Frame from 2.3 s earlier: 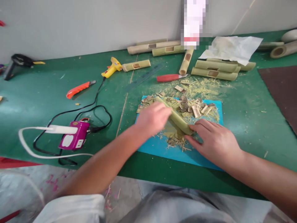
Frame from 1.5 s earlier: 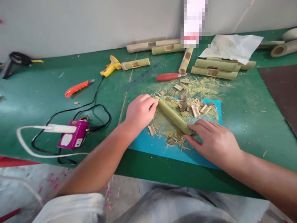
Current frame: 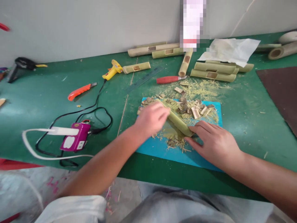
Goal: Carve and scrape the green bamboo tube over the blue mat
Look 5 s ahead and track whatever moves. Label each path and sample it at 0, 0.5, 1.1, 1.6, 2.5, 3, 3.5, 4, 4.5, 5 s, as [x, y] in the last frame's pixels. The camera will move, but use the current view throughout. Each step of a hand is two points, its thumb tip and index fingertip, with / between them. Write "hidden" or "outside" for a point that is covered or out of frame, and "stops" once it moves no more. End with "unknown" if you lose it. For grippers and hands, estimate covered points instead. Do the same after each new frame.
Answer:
left hand: [171, 113]/[170, 115] [174, 122]/[177, 121] [163, 108]/[165, 108] [173, 120]/[176, 119] [172, 119]/[175, 117] [168, 111]/[168, 110] [174, 122]/[176, 121] [179, 128]/[183, 125] [171, 117]/[173, 116] [161, 107]/[163, 108]

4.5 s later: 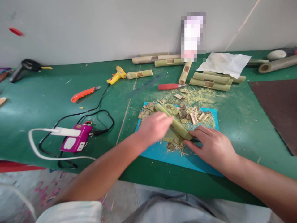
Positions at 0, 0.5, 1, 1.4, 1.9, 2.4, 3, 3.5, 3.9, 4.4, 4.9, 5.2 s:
left hand: [171, 122]/[174, 121] [162, 112]/[163, 113] [176, 129]/[179, 128] [176, 131]/[180, 128] [172, 125]/[174, 124] [165, 115]/[165, 116] [171, 125]/[174, 123] [162, 112]/[163, 113] [167, 118]/[168, 118] [170, 123]/[172, 122] [178, 133]/[181, 130] [169, 121]/[170, 121]

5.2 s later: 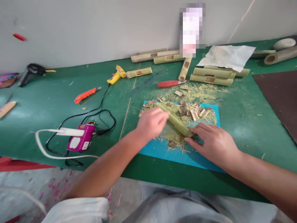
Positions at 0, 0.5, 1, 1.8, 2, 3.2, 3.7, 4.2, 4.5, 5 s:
left hand: [169, 118]/[170, 118] [181, 133]/[185, 130] [177, 128]/[180, 125] [185, 139]/[189, 134] [173, 121]/[175, 118] [166, 113]/[168, 112] [176, 125]/[179, 122] [177, 127]/[181, 124] [176, 124]/[179, 122] [178, 129]/[183, 126]

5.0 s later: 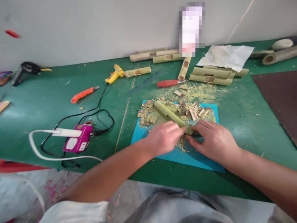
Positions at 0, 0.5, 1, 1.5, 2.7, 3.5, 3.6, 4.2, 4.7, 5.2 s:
left hand: [178, 129]/[182, 126] [166, 114]/[168, 113] [170, 118]/[172, 118] [179, 128]/[182, 127] [168, 115]/[169, 115] [170, 119]/[172, 118] [175, 127]/[180, 124] [172, 121]/[174, 119] [165, 111]/[167, 109] [170, 117]/[171, 115]

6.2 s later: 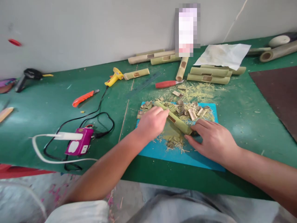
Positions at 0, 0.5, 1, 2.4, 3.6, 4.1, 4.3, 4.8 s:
left hand: [171, 120]/[173, 118] [176, 128]/[180, 124] [179, 131]/[183, 126] [159, 109]/[161, 110] [165, 115]/[166, 116] [169, 119]/[171, 118] [175, 126]/[178, 124] [171, 121]/[173, 121]

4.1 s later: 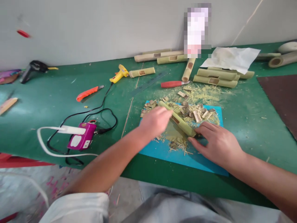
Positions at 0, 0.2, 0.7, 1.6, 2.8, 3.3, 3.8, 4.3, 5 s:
left hand: [174, 119]/[176, 119] [180, 127]/[182, 125] [176, 122]/[178, 122] [173, 117]/[175, 117] [167, 110]/[170, 110] [167, 111]/[168, 112] [165, 110]/[167, 110] [168, 112]/[170, 114] [171, 115]/[174, 115]

